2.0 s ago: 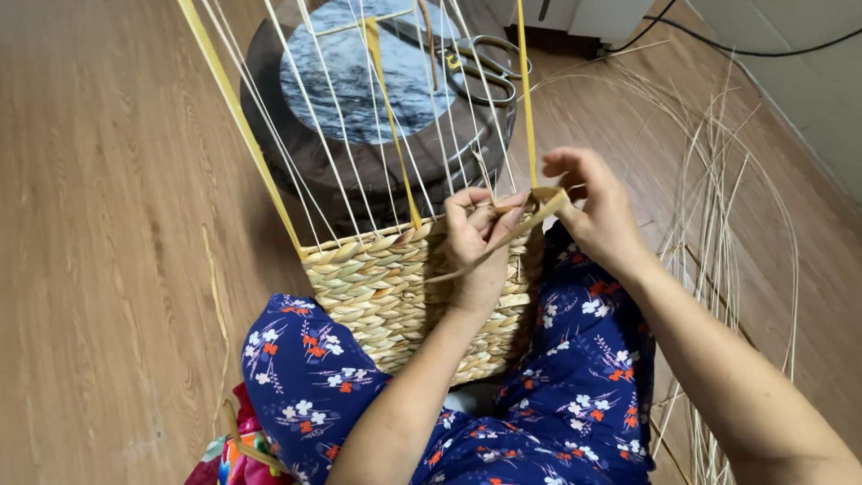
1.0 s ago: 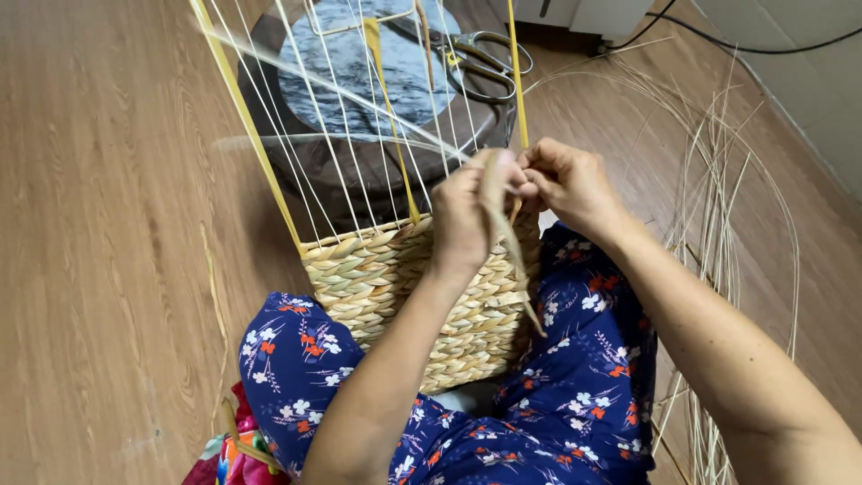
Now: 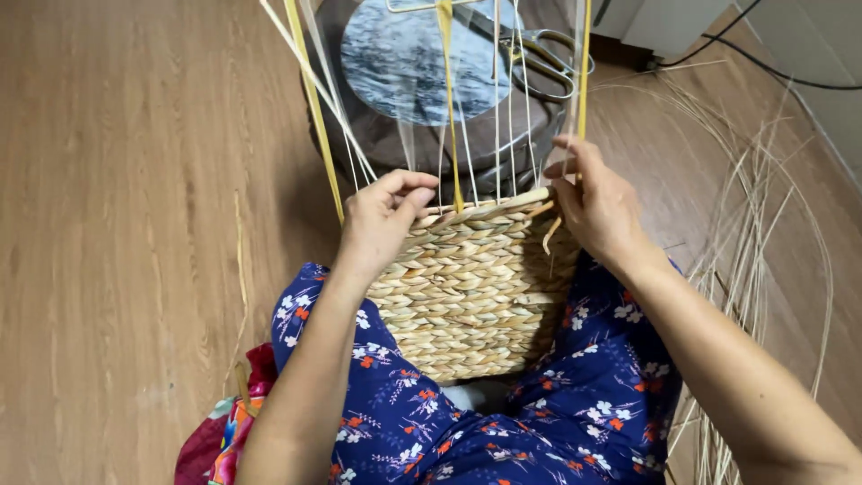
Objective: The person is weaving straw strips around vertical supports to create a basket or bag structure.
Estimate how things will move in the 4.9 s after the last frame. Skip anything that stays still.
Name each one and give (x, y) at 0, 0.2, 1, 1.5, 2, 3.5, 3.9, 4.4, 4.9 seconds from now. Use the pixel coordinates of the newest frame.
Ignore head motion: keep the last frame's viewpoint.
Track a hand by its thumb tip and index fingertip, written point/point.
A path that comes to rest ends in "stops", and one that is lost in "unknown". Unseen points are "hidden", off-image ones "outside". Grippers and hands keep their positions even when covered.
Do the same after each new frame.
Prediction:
short tapered straw strip: (465, 216) (464, 217) (457, 250) (460, 249) (457, 247) (471, 242) (523, 214) (491, 208) (459, 203)
left hand: (432, 197)/(438, 185) (435, 200)/(438, 192) (367, 248)/(364, 240) (387, 246)/(396, 228) (380, 229)/(386, 220) (449, 240)/(435, 232) (520, 216)/(510, 180) (592, 252)/(563, 205) (537, 192)/(529, 182)
right hand: (554, 181)/(554, 153) (550, 178)/(552, 165) (539, 184)/(542, 179) (540, 188)/(541, 182) (537, 187)/(541, 183) (548, 183)/(549, 182) (572, 168)/(557, 164) (561, 170)/(560, 171) (547, 203)/(545, 177)

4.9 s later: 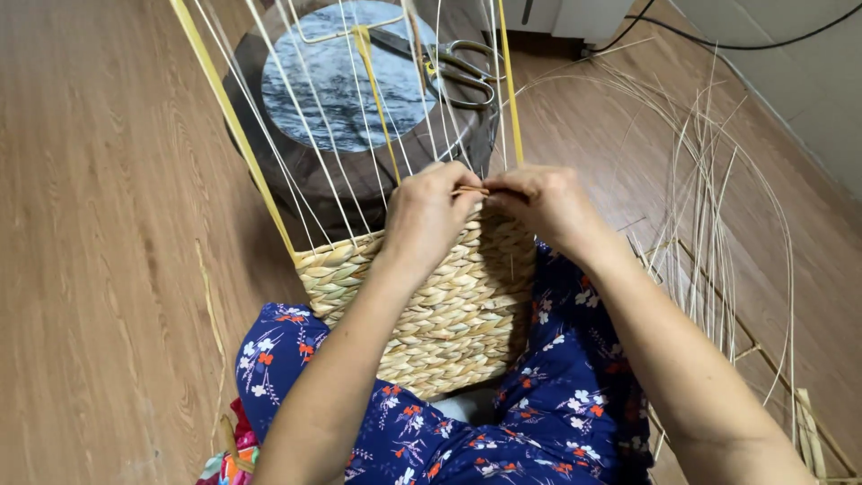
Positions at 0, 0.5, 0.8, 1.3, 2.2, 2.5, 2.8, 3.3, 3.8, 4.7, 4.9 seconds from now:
short tapered straw strip: (410, 216) (376, 215) (407, 230) (467, 257) (455, 280) (454, 278) (453, 281) (451, 282) (452, 282) (447, 312) (458, 288)
long flat straw strip: hidden hidden hidden hidden hidden hidden hidden hidden (285, 313) (315, 289) (314, 285)
left hand: (480, 194)/(472, 185) (490, 185)/(484, 184) (507, 201)/(501, 191) (467, 206)/(456, 203) (273, 232)/(277, 212) (189, 331)/(197, 337) (200, 338)/(209, 340) (217, 342)/(230, 338) (432, 257)/(441, 231) (484, 202)/(476, 192) (481, 201)/(474, 195)
right hand: (493, 203)/(486, 178) (501, 176)/(502, 174) (490, 174)/(488, 176) (484, 194)/(486, 189) (484, 188)/(486, 187) (485, 184)/(486, 182) (484, 182)/(486, 180) (483, 184)/(484, 181) (486, 182)/(490, 178) (501, 217)/(506, 209) (488, 199)/(494, 190)

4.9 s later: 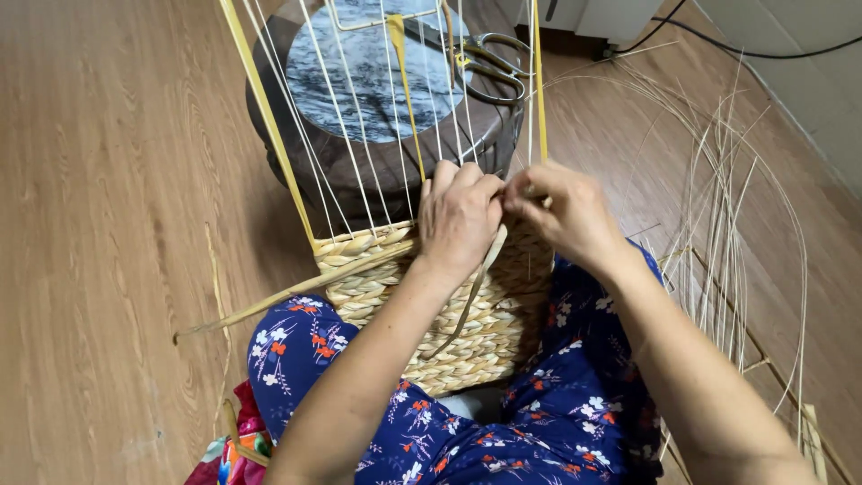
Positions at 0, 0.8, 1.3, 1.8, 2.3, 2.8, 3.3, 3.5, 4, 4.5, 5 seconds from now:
short tapered straw strip: (475, 287) (369, 162) (373, 185) (377, 206) (347, 239) (359, 231) hidden hidden hidden hidden hidden
long flat straw strip: (330, 276) (305, 279) (363, 276) (337, 288) (344, 281) (342, 282) (340, 260) (323, 222) (361, 170) (273, 270) (327, 273)
left hand: (503, 200)/(497, 193) (456, 189)/(434, 177) (484, 169)/(490, 171) (440, 216)/(438, 189) (457, 210)/(446, 202) (471, 231)/(458, 209) (458, 214)/(449, 199) (474, 217)/(466, 200) (466, 183)/(465, 188) (440, 203)/(430, 160) (448, 250)/(452, 206)
right hand: (512, 198)/(518, 190) (485, 196)/(489, 188) (498, 179)/(497, 179) (483, 189)/(486, 187) (486, 190)/(489, 186) (486, 184)/(489, 180) (472, 216)/(464, 192) (466, 200)/(475, 191) (481, 183)/(477, 176) (462, 199)/(461, 190) (465, 183)/(468, 178)

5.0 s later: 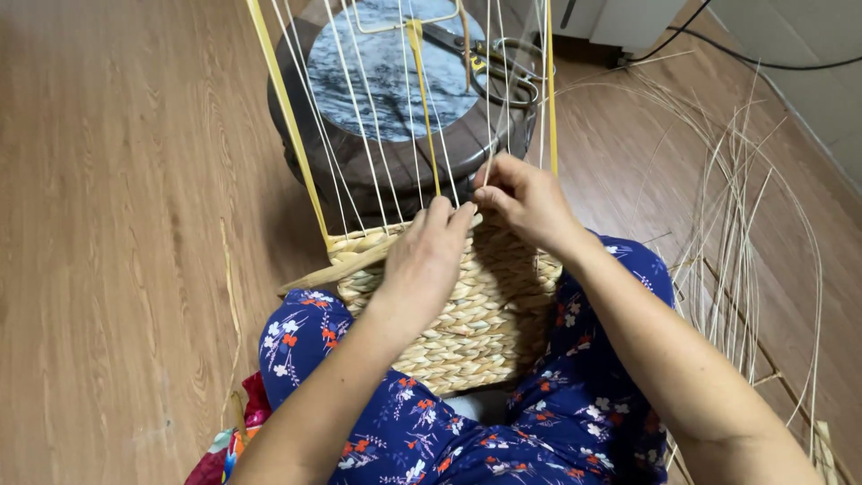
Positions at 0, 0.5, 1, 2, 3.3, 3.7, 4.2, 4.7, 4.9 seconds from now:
woven straw basket panel on frame: (444, 290) (448, 286) (447, 286) (454, 303) (456, 310) (453, 307) (448, 307) stops
short tapered straw strip: hidden (393, 159) (442, 177) (397, 254) (404, 267) (394, 274) (393, 272) (388, 271) (388, 267)
long flat straw strip: (343, 268) (326, 275) (342, 277) (402, 278) (412, 302) (367, 364) (354, 341) stops
left hand: (462, 249)/(467, 205) (466, 204)/(449, 196) (460, 198)/(468, 197) (331, 243)/(330, 232) (388, 329)/(393, 317) (311, 450)/(299, 430) (236, 361)/(247, 354) (248, 382)/(253, 384) (255, 383)/(257, 388)
right hand: (480, 184)/(483, 178) (466, 194)/(468, 187) (462, 185)/(460, 181) (454, 210)/(459, 203) (462, 221)/(468, 224) (456, 221)/(462, 216) stops

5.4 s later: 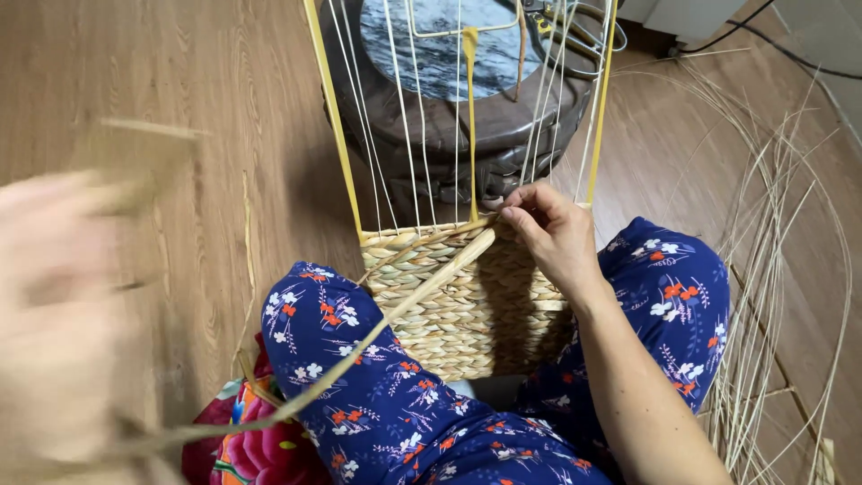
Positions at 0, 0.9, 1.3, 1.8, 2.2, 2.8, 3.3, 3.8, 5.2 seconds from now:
short tapered straw strip: (420, 244) (391, 258) hidden hidden hidden hidden hidden hidden (429, 274)
long flat straw strip: (391, 318) (487, 238) (479, 247) (483, 239) (470, 231) (456, 252) (446, 270) (437, 286) (438, 296)
long straw strip with orange tip: (135, 168) (382, 420) (380, 423) (377, 425) (367, 403) (296, 320) (318, 169) (388, 194) (369, 242)
left hand: (47, 236)/(79, 222) (488, 231)/(490, 213) (492, 216)/(487, 211) (484, 224)/(485, 205) (462, 243)/(472, 211) (446, 215)/(445, 215) (472, 247)/(476, 233) (461, 179)/(456, 159) (352, 267)/(371, 269)
right hand: (507, 211)/(509, 208) (517, 216)/(521, 211) (521, 235)/(527, 231) (505, 190)/(511, 186) (515, 190)/(512, 187) (487, 214)/(487, 205) (494, 198)/(510, 172) (479, 198)/(480, 201) (474, 214)/(473, 188)

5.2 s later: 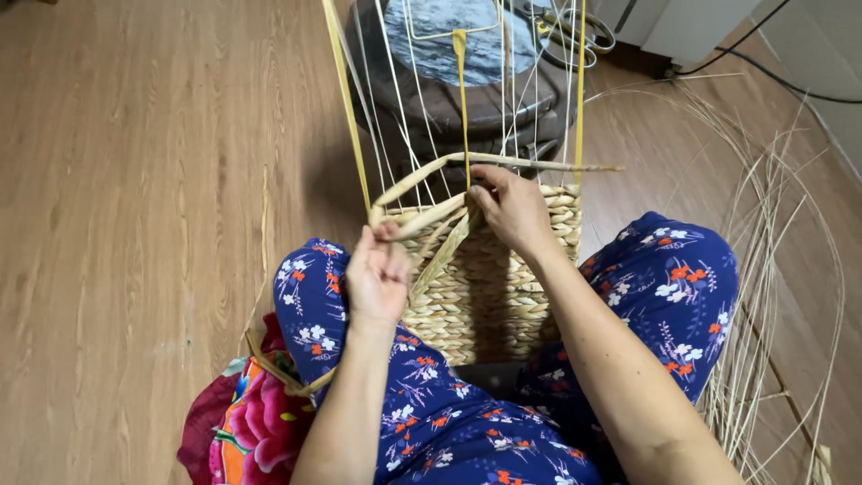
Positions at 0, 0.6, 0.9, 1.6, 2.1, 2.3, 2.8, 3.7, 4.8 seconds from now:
woven straw basket panel on frame: (474, 269) (489, 278) (483, 268) (475, 251) stops
short tapered straw strip: (431, 242) (435, 246) (432, 228) (423, 187) (417, 159) (437, 155) (430, 163) hidden hidden
long flat straw strip: (438, 263) (418, 313) (408, 321) (468, 202) (373, 181) (390, 169) (297, 200) (323, 239) (428, 226)
long straw strip with orange tip: (380, 209) (255, 252) (268, 280) (295, 250) (306, 237) (331, 229) (423, 219) hidden (373, 164)
left hand: (363, 229)/(380, 233) (326, 237)/(336, 235) (250, 267)/(311, 294) (461, 213)/(452, 194) (457, 207)/(440, 193) (442, 195)/(450, 211) (362, 180)/(384, 143) (425, 222)/(426, 200) (421, 175)/(422, 147)
right hand: (473, 190)/(473, 168) (475, 191)/(486, 184) (473, 184)/(484, 178) (486, 180)/(483, 164) (456, 196)/(464, 186) (458, 189)/(458, 168) (452, 185)/(453, 182) (464, 180)/(458, 178) (443, 195)/(435, 191)

